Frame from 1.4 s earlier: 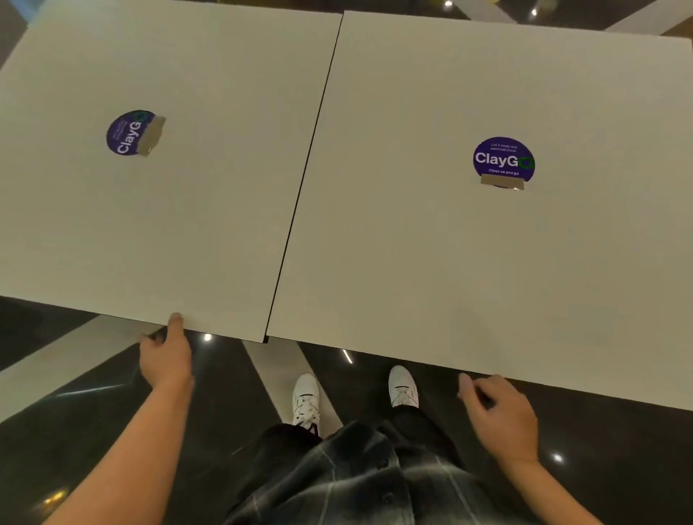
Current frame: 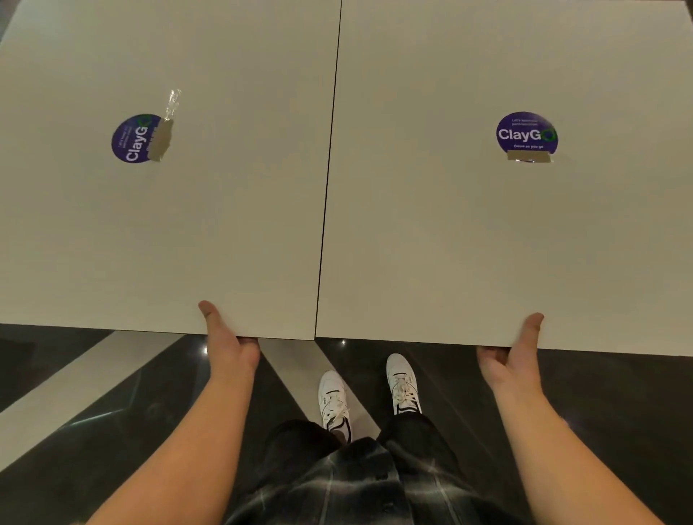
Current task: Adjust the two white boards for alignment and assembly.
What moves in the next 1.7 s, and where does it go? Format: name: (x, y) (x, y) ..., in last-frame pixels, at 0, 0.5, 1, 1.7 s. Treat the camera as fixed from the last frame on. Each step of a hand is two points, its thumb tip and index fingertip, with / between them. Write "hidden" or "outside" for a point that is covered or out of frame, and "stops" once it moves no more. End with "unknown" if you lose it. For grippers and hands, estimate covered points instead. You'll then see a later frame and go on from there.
left hand: (207, 296)/(227, 294) (206, 295)/(231, 297) (179, 298)/(189, 296) (225, 301)/(214, 343)
right hand: (537, 310)/(512, 313) (526, 308)/(507, 309) (598, 313)/(567, 308) (559, 323)/(554, 358)

